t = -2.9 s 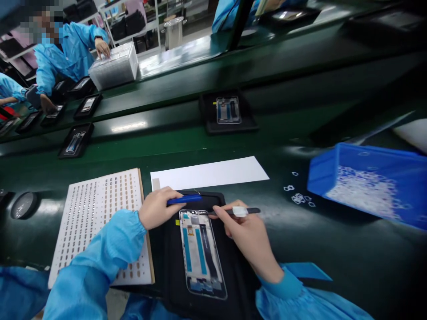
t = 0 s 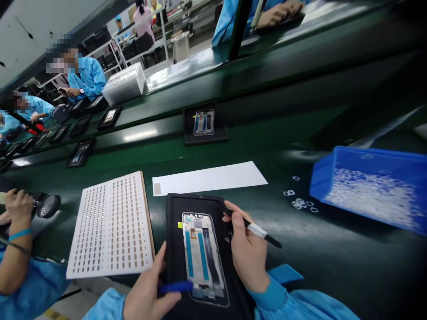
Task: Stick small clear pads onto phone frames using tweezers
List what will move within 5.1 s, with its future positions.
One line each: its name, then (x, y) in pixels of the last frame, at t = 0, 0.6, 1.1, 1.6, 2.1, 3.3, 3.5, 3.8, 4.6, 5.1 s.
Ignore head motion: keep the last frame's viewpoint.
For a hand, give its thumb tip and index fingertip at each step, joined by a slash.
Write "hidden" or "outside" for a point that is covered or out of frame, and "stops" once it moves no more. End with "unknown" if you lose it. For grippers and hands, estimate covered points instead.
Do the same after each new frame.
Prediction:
blue pen-shaped applicator tool: (173, 287) (115, 143) (178, 133) (154, 170) (151, 261) (105, 180) (109, 180) (115, 180) (145, 206) (158, 207)
black tweezers with white tape: (256, 230) (240, 210) (230, 206) (256, 200) (236, 222) (223, 208) (221, 203) (218, 205) (206, 213) (222, 215)
black tray with phone frame: (203, 257) (138, 141) (124, 142) stops
black tray with phone frame: (204, 124) (204, 124) (209, 115) (236, 159) (205, 261) (205, 257) stops
left hand: (177, 295)/(166, 244) (124, 145)/(121, 145) (185, 134)/(179, 135) (171, 178)/(161, 162) (159, 268)/(161, 252) (119, 181)/(116, 179) (121, 184)/(119, 181) (124, 185)/(122, 182) (167, 207)/(164, 205) (183, 209)/(178, 207)
right hand: (234, 212)/(224, 203) (232, 201)/(224, 187) (223, 200)/(214, 189) (249, 190)/(244, 182) (221, 211)/(215, 206) (213, 204)/(209, 196) (218, 204)/(208, 196) unknown

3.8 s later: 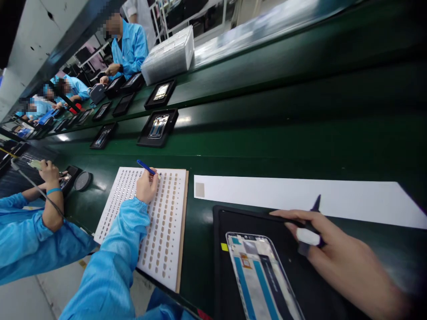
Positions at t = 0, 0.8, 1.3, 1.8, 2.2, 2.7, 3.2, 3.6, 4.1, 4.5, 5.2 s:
blue pen-shaped applicator tool: (147, 168) (198, 215) (219, 223) (210, 201) (211, 209) (224, 223) (240, 230) (261, 254) (252, 245) (279, 295) (210, 208)
black tweezers with white tape: (312, 237) (317, 258) (360, 275) hidden outside (309, 265) (308, 264) (311, 266) (309, 266) (311, 269) (348, 217)
left hand: (157, 175)/(155, 171) (234, 226)/(226, 220) (266, 238)/(251, 229) (250, 221)/(225, 209) (246, 227)/(227, 218) (252, 240)/(245, 235) (267, 248)/(262, 245) (285, 262)/(277, 256) (244, 235)/(252, 240) (249, 250)/(262, 250) (190, 196)/(203, 187)

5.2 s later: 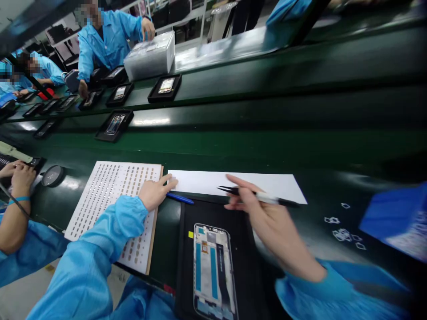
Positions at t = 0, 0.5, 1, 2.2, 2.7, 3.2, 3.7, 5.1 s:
blue pen-shaped applicator tool: (179, 198) (182, 203) (182, 203) (224, 221) (224, 221) (225, 224) (226, 225) (174, 242)
black tweezers with white tape: (264, 196) (199, 170) (198, 172) (262, 233) (262, 233) (262, 234) (260, 238) (295, 251)
left hand: (163, 189)/(175, 180) (166, 190)/(178, 185) (167, 190)/(179, 184) (214, 222)/(213, 224) (214, 222)/(212, 224) (214, 225)/(212, 222) (214, 225)/(211, 222) (179, 246)/(178, 230)
right hand: (240, 187)/(226, 180) (183, 169)/(188, 174) (182, 172)/(188, 175) (236, 222)/(238, 237) (235, 223)/(242, 237) (235, 223)/(243, 242) (234, 227)/(240, 240) (272, 230)/(257, 217)

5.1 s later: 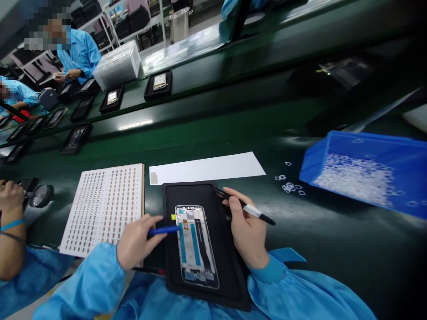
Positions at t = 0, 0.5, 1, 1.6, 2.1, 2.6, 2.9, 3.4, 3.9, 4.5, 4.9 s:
blue pen-shaped applicator tool: (162, 230) (151, 232) (109, 138) (262, 99) (250, 87) (240, 76) (177, 131) (170, 256) (201, 265) (100, 172) (108, 171)
black tweezers with white tape: (251, 210) (279, 212) (214, 211) (202, 214) (201, 206) (200, 200) (228, 191) (227, 195) (222, 188) (208, 200) (210, 204)
black tray with phone frame: (198, 246) (192, 231) (132, 131) (125, 136) stops
black tray with phone frame: (344, 76) (344, 76) (344, 76) (344, 76) (304, 74) (271, 72) (215, 127) (192, 235) (200, 233) (200, 228) (200, 228)
left hand: (165, 232)/(165, 219) (158, 241)/(153, 213) (121, 139)/(120, 139) (264, 111)/(261, 116) unknown
right hand: (232, 197)/(223, 190) (259, 194)/(248, 181) (207, 204)/(194, 193) (203, 213)/(185, 200) unknown

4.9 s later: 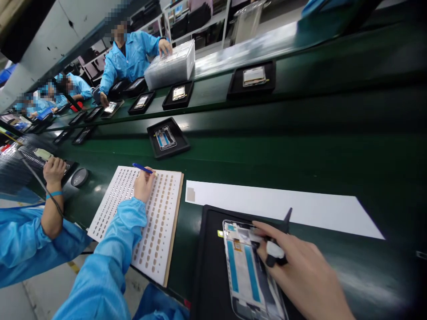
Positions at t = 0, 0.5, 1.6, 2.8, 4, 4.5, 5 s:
blue pen-shaped applicator tool: (143, 169) (142, 161) hidden (194, 194) (222, 234) (226, 210) (203, 212)
black tweezers with white tape: (276, 249) (276, 248) (271, 244) (307, 256) (321, 260) (334, 264) outside
left hand: (153, 174)/(152, 170) (152, 166)/(148, 163) unknown
right hand: (265, 243)/(254, 225) (263, 241)/(251, 222) (269, 243)/(248, 221) (267, 239)/(269, 226) (277, 243)/(284, 227) (302, 250)/(310, 233) outside

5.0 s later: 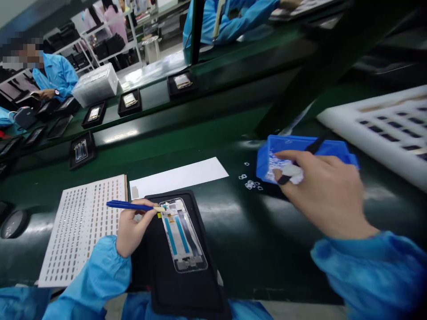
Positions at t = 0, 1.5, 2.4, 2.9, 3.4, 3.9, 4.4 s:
blue pen-shaped applicator tool: (135, 206) (167, 208) (176, 209) (162, 207) (182, 241) (179, 244) (146, 211)
black tweezers with white tape: (294, 171) (191, 210) (191, 211) (191, 211) (189, 214) (209, 201) (154, 179)
left hand: (153, 208)/(151, 206) (176, 211)/(177, 208) (180, 211)/(178, 209) (174, 208)/(174, 208) (166, 228)/(174, 222) (161, 226)/(170, 215) (132, 208)/(142, 197)
right hand: (273, 171)/(267, 162) (192, 211)/(178, 204) (193, 210)/(179, 205) (195, 212)/(179, 204) (189, 213)/(175, 208) (193, 197)/(185, 188) (140, 182)/(145, 186)

